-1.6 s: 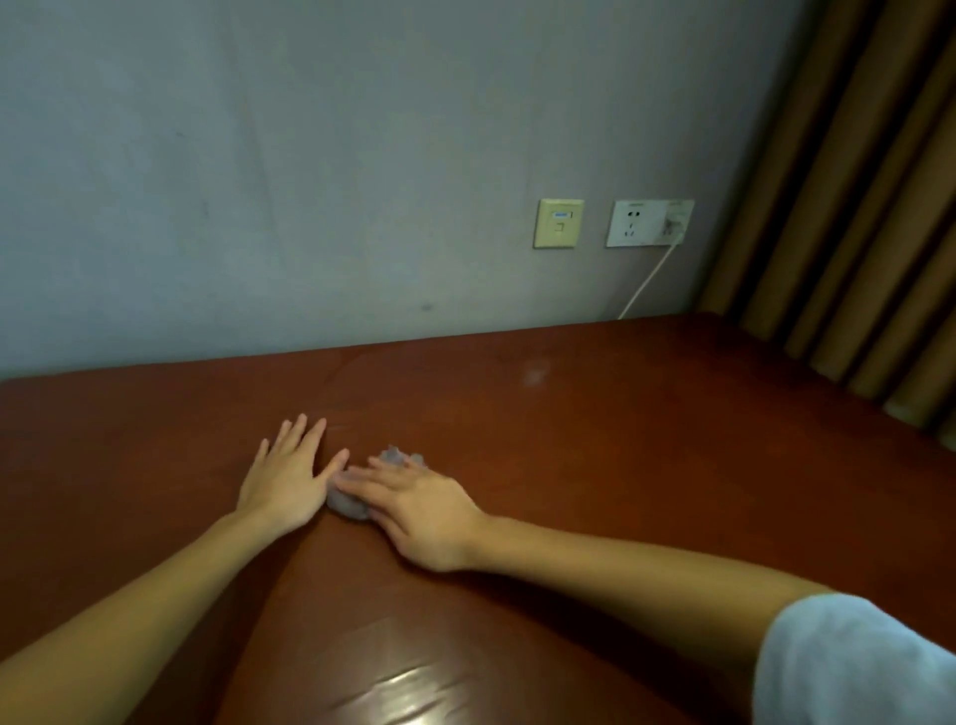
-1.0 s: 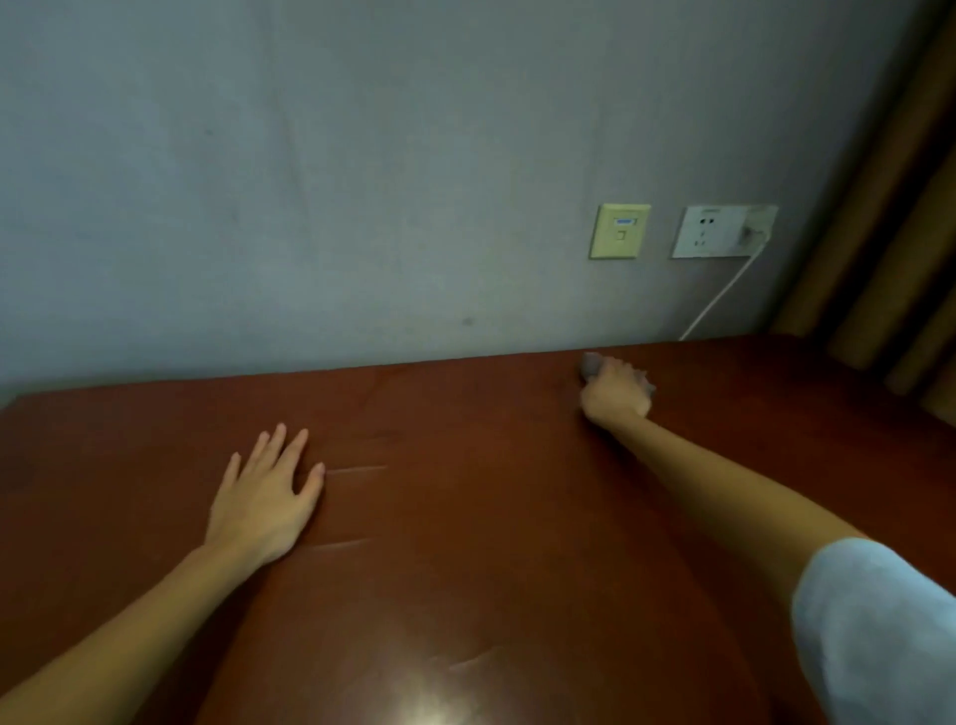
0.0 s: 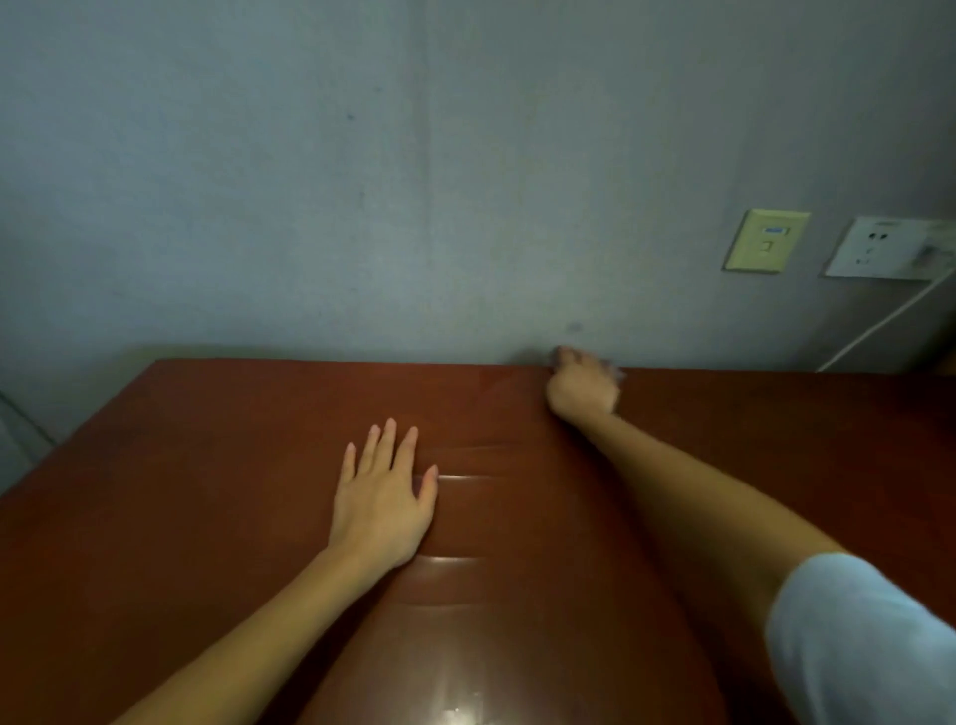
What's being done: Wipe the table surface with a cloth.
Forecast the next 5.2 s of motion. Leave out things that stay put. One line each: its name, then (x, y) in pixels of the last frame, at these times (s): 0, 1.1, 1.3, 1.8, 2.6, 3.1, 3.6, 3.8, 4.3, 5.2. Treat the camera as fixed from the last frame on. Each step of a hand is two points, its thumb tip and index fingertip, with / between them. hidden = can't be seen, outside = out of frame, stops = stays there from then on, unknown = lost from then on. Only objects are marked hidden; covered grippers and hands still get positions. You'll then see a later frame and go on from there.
small gray cloth: (587, 366) (480, 359) (352, 354) (142, 394) (252, 431) (78, 420) outside outside (164, 573) outside
left hand: (430, 456)/(408, 411) (94, 475)/(46, 447) (93, 472)/(47, 440) (72, 480)/outside outside outside outside outside outside unknown
right hand: (564, 378)/(565, 359) (456, 369)/(470, 354) (329, 358)/(345, 337) (105, 419)/(100, 381) (224, 433)/(226, 395) (29, 439)/(40, 421) outside outside (139, 554)/(101, 514) outside

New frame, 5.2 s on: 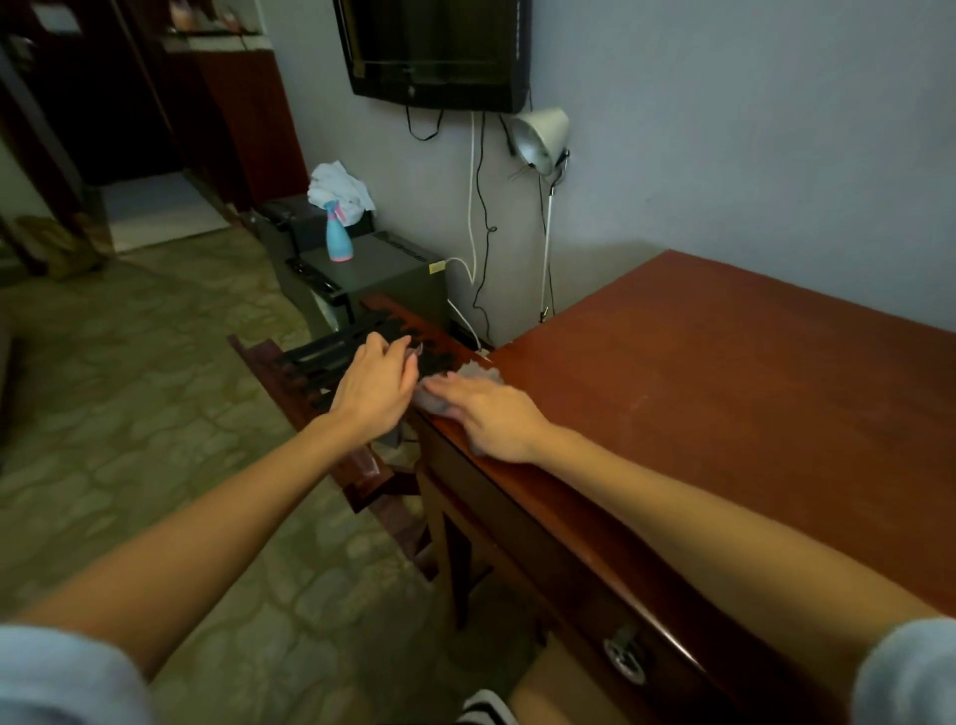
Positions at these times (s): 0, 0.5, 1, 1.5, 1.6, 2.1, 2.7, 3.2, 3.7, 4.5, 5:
small gray cloth: (460, 392) (610, 362) (492, 541) (815, 348) (762, 335) (570, 500) (852, 376) (654, 558) outside outside (771, 589)
left hand: (412, 355)/(404, 333) (464, 367)/(463, 345) (498, 370)/(493, 338) (538, 383)/(549, 350) (536, 383)/(549, 350) (547, 382)/(558, 349) (581, 384)/(595, 353) (582, 388)/(592, 359) (582, 386)/(595, 355) (585, 409)/(591, 378) (624, 431)/(640, 398)
right hand: (455, 403)/(430, 373) (605, 357)/(591, 330) (525, 535)/(458, 511) (811, 357)/(803, 332) (745, 334)/(744, 319) (590, 536)/(544, 492) (835, 375)/(822, 351) (685, 554)/(629, 506) outside outside (769, 598)/(737, 530)

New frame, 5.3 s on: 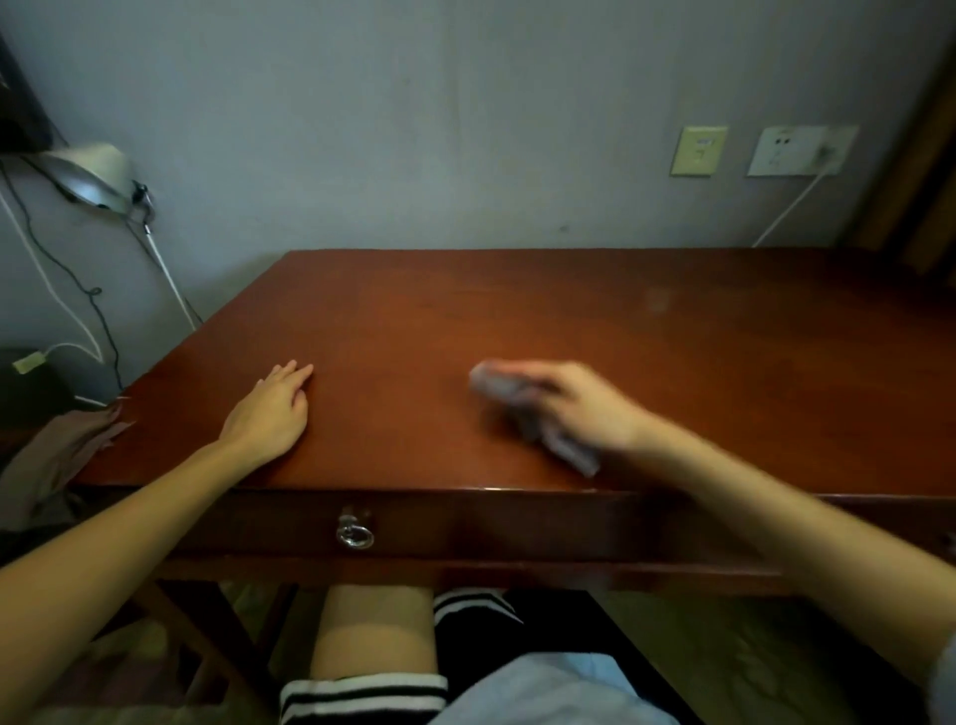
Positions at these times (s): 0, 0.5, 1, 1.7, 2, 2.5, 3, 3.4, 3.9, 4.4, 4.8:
small gray cloth: (530, 411) (543, 393) (693, 382) (444, 432) (758, 366) (801, 349) (535, 375) (696, 339) (337, 398) (148, 469) (186, 439)
left hand: (297, 387)/(306, 358) (306, 387)/(317, 360) (307, 389)/(319, 364) (315, 392)/(327, 362) (466, 362)/(475, 332) (504, 364)/(510, 333) (370, 374)/(370, 342) (342, 382)/(341, 354) (237, 395)/(237, 355) (87, 443)/(102, 399) (165, 449)/(171, 416)
right hand: (538, 389)/(499, 361) (533, 405)/(517, 369) (702, 388)/(669, 337) (422, 465)/(414, 434) (769, 340)/(747, 313) (781, 358)/(780, 342) (544, 364)/(515, 332) (686, 347)/(674, 326) (306, 411)/(300, 368) (151, 502)/(92, 422) (204, 433)/(175, 405)

